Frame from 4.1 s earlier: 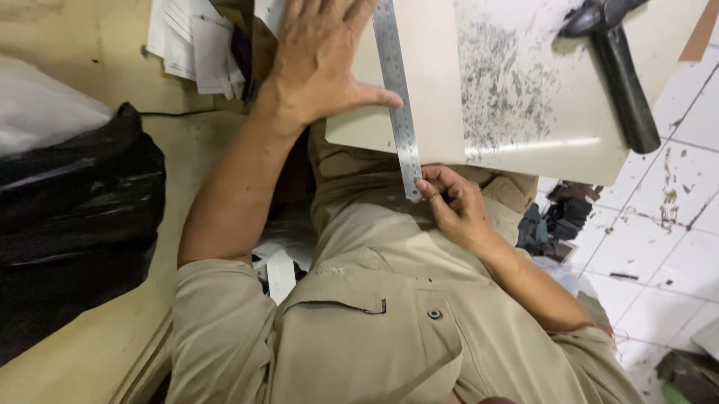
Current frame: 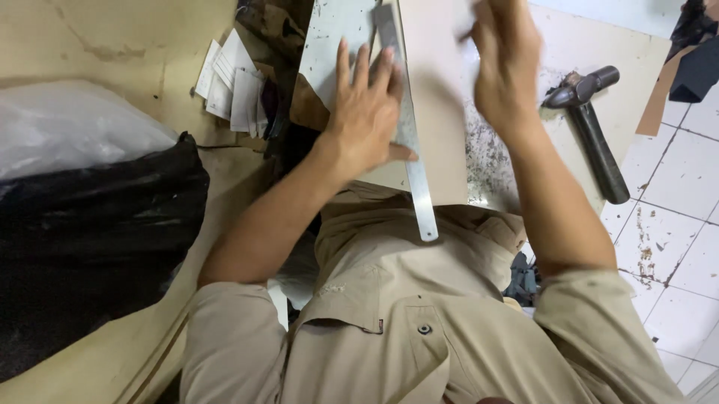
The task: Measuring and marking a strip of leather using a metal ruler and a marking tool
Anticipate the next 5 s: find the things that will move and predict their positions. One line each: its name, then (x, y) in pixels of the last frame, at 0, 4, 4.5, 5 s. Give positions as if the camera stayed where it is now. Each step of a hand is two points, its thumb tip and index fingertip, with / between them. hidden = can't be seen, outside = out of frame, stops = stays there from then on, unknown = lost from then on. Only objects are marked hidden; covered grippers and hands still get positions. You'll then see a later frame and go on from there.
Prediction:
steel ruler: (406, 121) (458, 130) (453, 124) (449, 119)
pale pink leather strip: (434, 95) (437, 98) (419, 110) (440, 116)
left hand: (421, 161)/(399, 61) (431, 100)/(428, 10) unknown
right hand: (477, 29)/(464, 41) (463, 230)/(458, 228) (437, 227)/(433, 225) (467, 236)/(467, 219)

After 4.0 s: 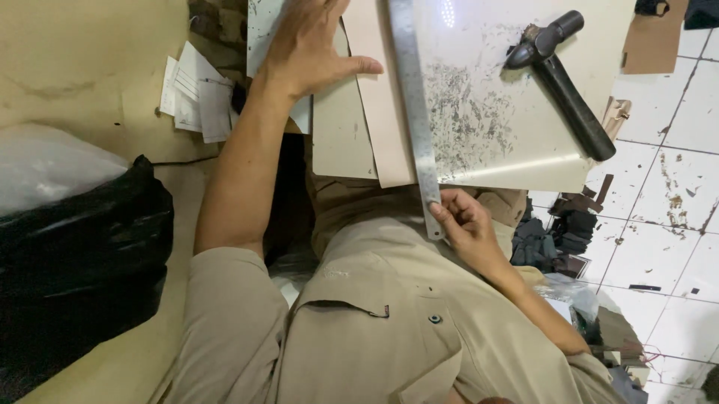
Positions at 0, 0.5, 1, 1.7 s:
pale pink leather strip: (388, 73) (385, 88) (400, 92) (404, 86)
right hand: (434, 206)/(430, 205) (421, 206)/(419, 204) (452, 211)/(451, 193) (457, 204)/(459, 187)

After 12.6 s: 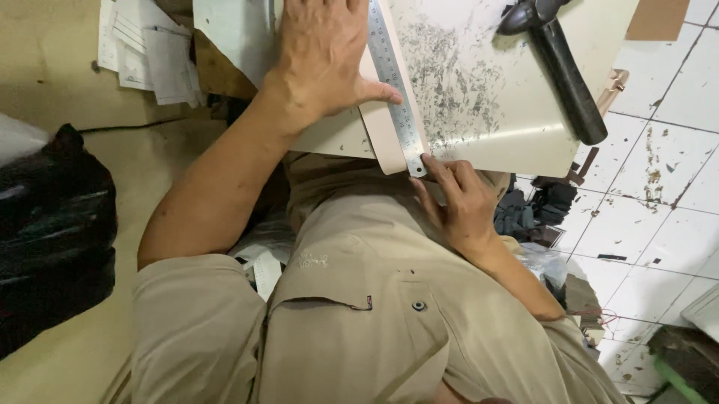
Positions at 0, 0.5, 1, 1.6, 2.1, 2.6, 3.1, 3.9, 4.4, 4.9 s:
steel ruler: (384, 56) (381, 42) (381, 43) (384, 55) (386, 60) (388, 66) (379, 44) (280, 66) (308, 167) (311, 166)
thin brass-colored marking tool: hidden outside outside (411, 5) (452, 154) (451, 162) hidden hidden (530, 157) (533, 150)
right hand: (419, 177)/(430, 154) outside outside outside/(406, 10) (461, 159)/(449, 154) (458, 166)/(447, 162) (431, 174)/(428, 172) (458, 177)/(447, 190) (539, 149)/(527, 151) (534, 144)/(519, 145)

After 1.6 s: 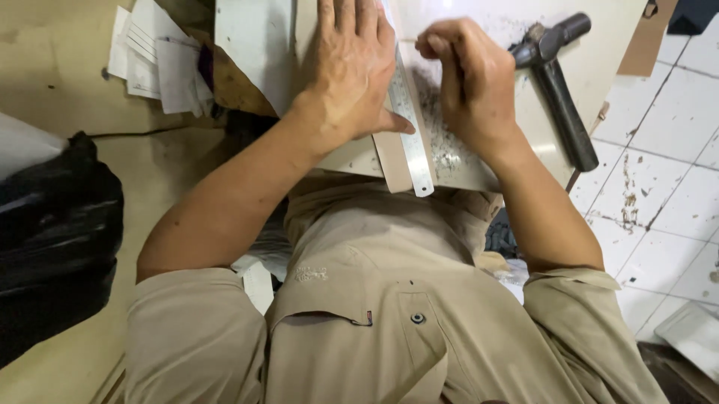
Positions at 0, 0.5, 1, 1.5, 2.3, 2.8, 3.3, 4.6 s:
steel ruler: (398, 81) (399, 86) (400, 91) (396, 72) (303, 89) (320, 183) stops
thin brass-colored marking tool: (436, 43) (464, 178) (462, 186) hidden hidden (534, 183) (536, 177) (440, 169)
right hand: (442, 35)/(430, 46) (473, 184)/(461, 178) (470, 190)/(458, 185) (439, 195)/(435, 193) (468, 200)/(456, 212) (543, 177)/(530, 178) (538, 172)/(523, 171) (414, 169)/(420, 166)

